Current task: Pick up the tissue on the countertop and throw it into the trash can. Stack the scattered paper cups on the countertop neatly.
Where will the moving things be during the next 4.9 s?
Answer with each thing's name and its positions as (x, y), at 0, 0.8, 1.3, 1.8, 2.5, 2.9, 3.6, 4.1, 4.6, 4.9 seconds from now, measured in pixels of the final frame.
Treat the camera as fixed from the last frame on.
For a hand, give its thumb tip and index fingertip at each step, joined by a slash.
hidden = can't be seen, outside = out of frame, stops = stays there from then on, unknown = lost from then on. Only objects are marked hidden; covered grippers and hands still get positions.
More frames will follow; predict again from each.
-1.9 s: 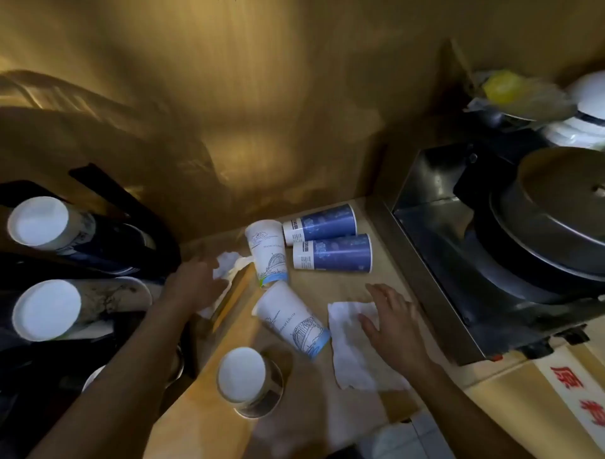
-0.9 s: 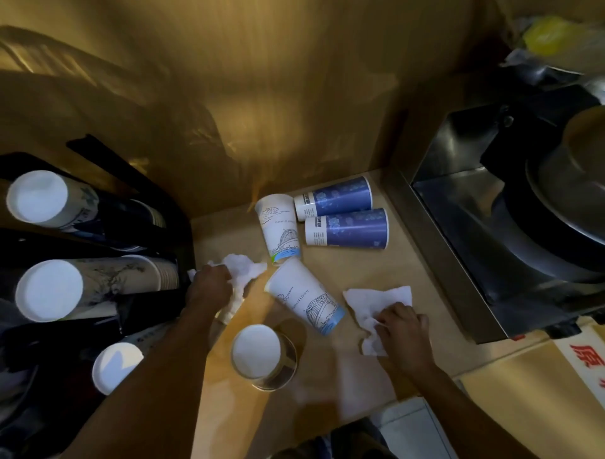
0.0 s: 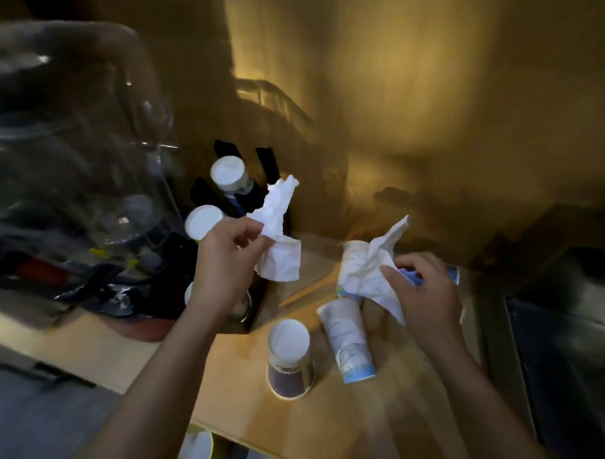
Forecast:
crumpled white tissue: (277, 230) outside outside outside outside outside hidden hidden hidden hidden
flat white tissue: (378, 270) outside (86, 443) outside outside outside hidden hidden hidden hidden
left hand: (267, 233)/(269, 232) outside outside outside outside outside (224, 294)/(229, 273) (321, 236)/(318, 226) (338, 223)/(333, 221) (347, 242)/(345, 240)
right hand: (383, 269)/(386, 271) (3, 404)/(0, 400) (101, 434)/(103, 435) outside outside/(58, 444) outside (260, 294)/(269, 261) (364, 250)/(370, 225) (375, 261)/(383, 246) (372, 299)/(375, 291)

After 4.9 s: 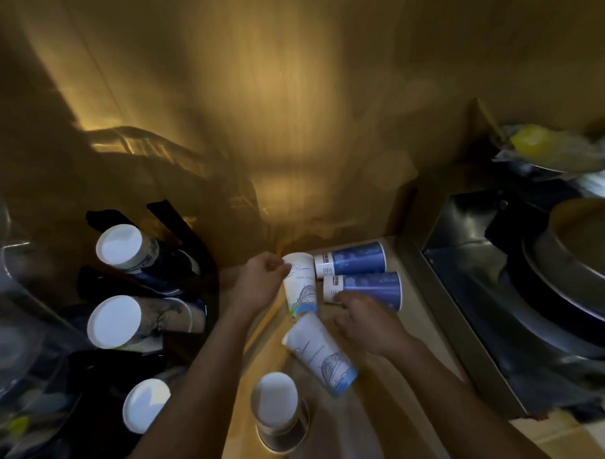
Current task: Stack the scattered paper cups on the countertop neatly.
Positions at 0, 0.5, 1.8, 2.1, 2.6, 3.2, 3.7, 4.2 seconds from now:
white paper cup with light blue base: (301, 284) (301, 284) (298, 297) (302, 305) hidden hidden hidden hidden
white paper cup with light blue base: (320, 352) (311, 351) (363, 271) (343, 264) (311, 316) (303, 313) stops
dark blue paper cup: (365, 290) (365, 290) (365, 290) (365, 290) (365, 290) (365, 290) (365, 290) (356, 249)
left hand: (288, 265)/(284, 263) (286, 309)/(311, 283) (309, 308)/(290, 281) (313, 316)/(297, 285) (279, 302)/(281, 302) (298, 287)/(294, 285) (315, 253)/(309, 246) (333, 275)/(324, 255)
right hand: (332, 308)/(331, 299) (316, 377)/(330, 335) (371, 264)/(392, 236) (347, 259)/(367, 221) (304, 318)/(297, 280) (297, 318)/(298, 273) (334, 284)/(339, 259) (343, 305)/(341, 275)

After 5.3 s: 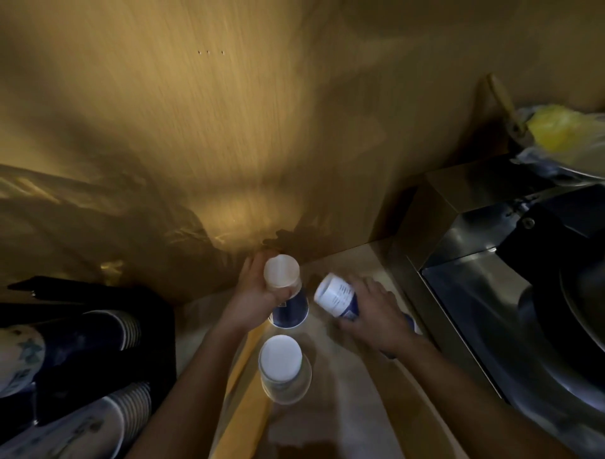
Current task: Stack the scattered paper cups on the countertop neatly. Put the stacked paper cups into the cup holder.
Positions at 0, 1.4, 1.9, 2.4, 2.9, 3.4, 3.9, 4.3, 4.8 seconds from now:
dark blue paper cup: (352, 306) (292, 296) (293, 309) outside stops
stack of dark blue paper cups: outside outside outside outside outside outside (235, 454) (240, 448) outside
white paper cup with light blue base: hidden hidden hidden hidden hidden hidden hidden (185, 439) outside
left hand: (298, 289)/(281, 258) (291, 274)/(292, 268) (288, 273)/(287, 278) (220, 354)/(217, 346) outside outside outside/(247, 458) outside/(158, 422) outside/(207, 441)
right hand: (337, 317)/(343, 276) (291, 307)/(304, 274) (300, 305)/(301, 272) (316, 338)/(319, 306) outside outside outside/(247, 458) outside/(249, 444) outside

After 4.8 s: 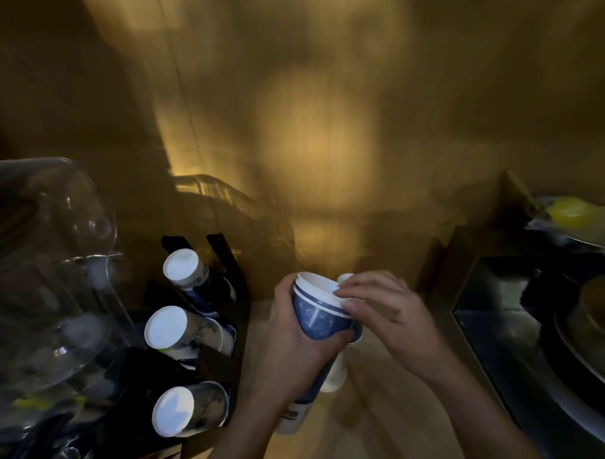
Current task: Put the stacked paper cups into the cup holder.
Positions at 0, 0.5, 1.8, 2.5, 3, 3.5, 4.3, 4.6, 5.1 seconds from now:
stack of dark blue paper cups: (313, 341) (326, 339) (298, 324) (257, 355) (274, 367) (309, 356) (299, 363) (302, 389) (268, 315)
white paper cup with light blue base: (320, 287) (334, 284) (330, 274) (338, 300) (329, 366) stops
left hand: (358, 335)/(312, 275) (368, 338)/(325, 272) (331, 348)/(297, 273) (288, 359)/(233, 309) (304, 369)/(261, 314) (347, 357)/(309, 302) (339, 365)/(298, 311) (321, 337)/(300, 322) (296, 354)/(268, 307)
right hand: (340, 302)/(330, 295) (355, 268)/(360, 288) (351, 303)/(311, 248) (314, 323)/(336, 288) (329, 320)/(336, 296) (316, 321)/(318, 334) (310, 331)/(314, 352) (309, 302)/(310, 325) (307, 303)/(297, 303)

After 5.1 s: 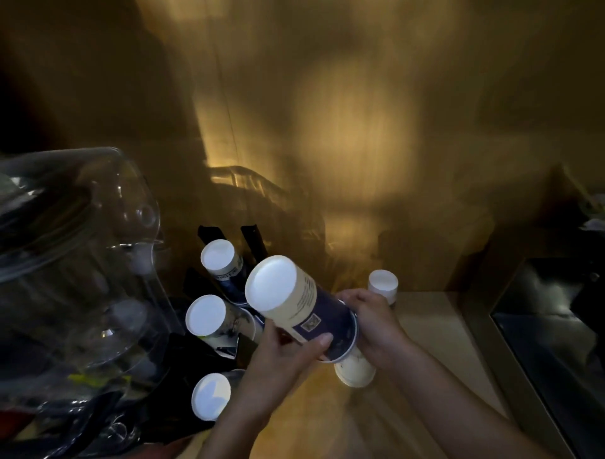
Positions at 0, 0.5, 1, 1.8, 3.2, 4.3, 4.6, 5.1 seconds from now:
stack of dark blue paper cups: (302, 309) (245, 232) (216, 212) (225, 261) stops
white paper cup with light blue base: (355, 369) (355, 369) (355, 369) (355, 369) (355, 363) (236, 251) (210, 280) (214, 317)
left hand: (339, 349)/(305, 301) (253, 262)/(212, 222) (231, 245)/(190, 208) (232, 251)/(213, 226) (367, 390)/(343, 346) (252, 289)/(217, 243) (226, 316)/(195, 276) (216, 327)/(192, 291)
right hand: (343, 298)/(332, 298) (266, 250)/(251, 239) (216, 263)/(214, 217) (238, 256)/(240, 231) (348, 373)/(351, 337) (223, 278)/(232, 215) (193, 307)/(201, 246) (203, 326)/(201, 285)

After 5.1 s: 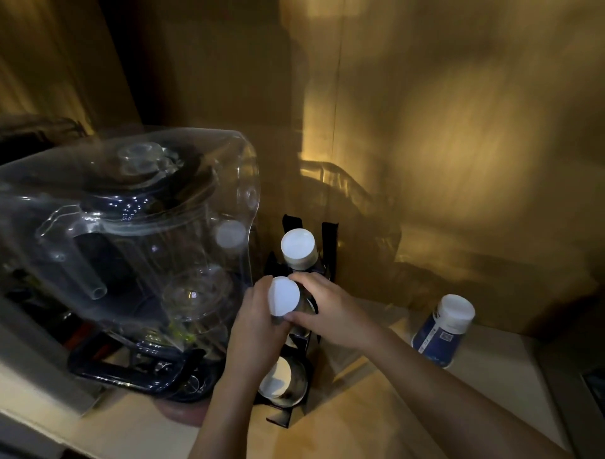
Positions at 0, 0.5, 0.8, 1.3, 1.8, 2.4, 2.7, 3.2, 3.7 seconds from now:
dark blue paper cup: (444, 330) (444, 330) (452, 327) (444, 330) (433, 342) (430, 272) (392, 219) (307, 213) (303, 245)
left hand: (292, 314)/(275, 275) (362, 286)/(347, 253) (425, 307)/(415, 269) (452, 343)/(439, 313) (441, 368)/(421, 326) (441, 299)/(409, 252) (402, 255)/(372, 202) (316, 237)/(292, 203) (307, 253)/(295, 228)
right hand: (284, 311)/(286, 272) (373, 286)/(376, 258) (443, 295)/(450, 275) (439, 324)/(450, 295) (427, 339)/(442, 305) (420, 272)/(449, 232) (379, 224)/(407, 171) (290, 215)/(308, 170) (294, 251)/(300, 226)

